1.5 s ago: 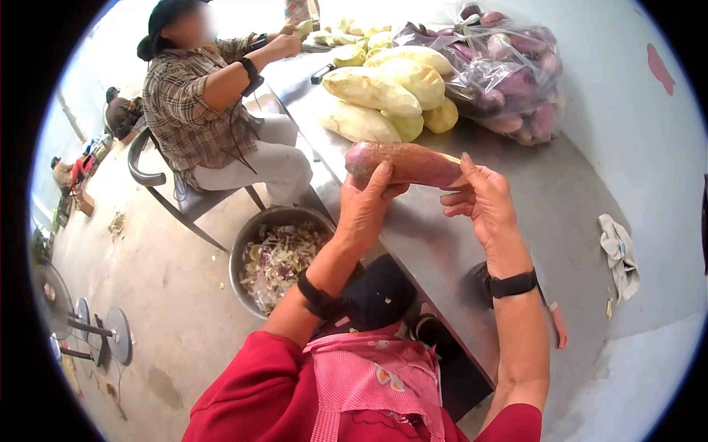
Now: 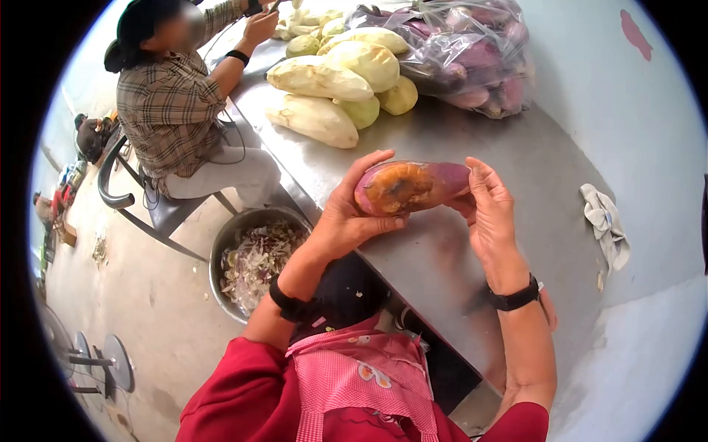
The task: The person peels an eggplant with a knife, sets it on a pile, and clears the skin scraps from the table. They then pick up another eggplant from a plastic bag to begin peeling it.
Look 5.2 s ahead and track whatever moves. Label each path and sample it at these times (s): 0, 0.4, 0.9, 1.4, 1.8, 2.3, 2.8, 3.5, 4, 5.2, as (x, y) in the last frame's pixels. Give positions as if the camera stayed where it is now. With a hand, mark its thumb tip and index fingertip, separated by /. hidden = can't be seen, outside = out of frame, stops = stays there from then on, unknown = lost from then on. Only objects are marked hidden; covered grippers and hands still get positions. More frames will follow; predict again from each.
purple eggplant with brown rotten patch: (412, 186) (419, 188) (423, 196) (421, 199) (420, 201) (422, 200) (425, 197) (321, 149) (244, 193) (191, 236)
left hand: (406, 225)/(390, 150) (359, 170)/(387, 150) (382, 183)/(403, 170) (388, 186)/(407, 177) (392, 188)/(408, 178) (393, 193)/(407, 178) (397, 202)/(410, 179) (279, 162)/(347, 140) (248, 208)/(284, 165) (208, 233)/(192, 226)
right hand: (475, 163)/(466, 156) (480, 160)/(470, 151) (480, 163)/(467, 158) (478, 163)/(466, 158) (478, 164)/(468, 157) (479, 163)/(468, 154) (491, 156)/(479, 143) (421, 202)/(419, 192) (424, 198)/(418, 195) (424, 194)/(417, 190)

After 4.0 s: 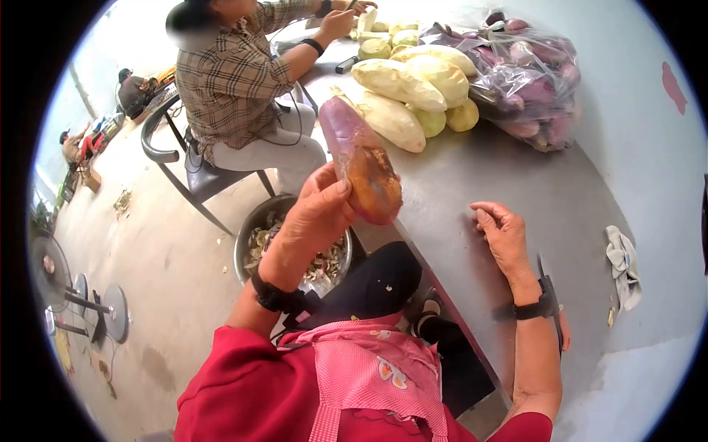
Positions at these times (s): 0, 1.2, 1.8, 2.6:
purple eggplant with brown rotten patch: (361, 161) (246, 201) (250, 270) (250, 270)
left hand: (344, 179)/(374, 151) (259, 203)/(241, 194) (285, 313)/(280, 305) (349, 210)/(346, 214)
right hand: (478, 209)/(473, 206) (478, 206)/(472, 202) (479, 206)/(472, 200) (497, 188)/(493, 191)

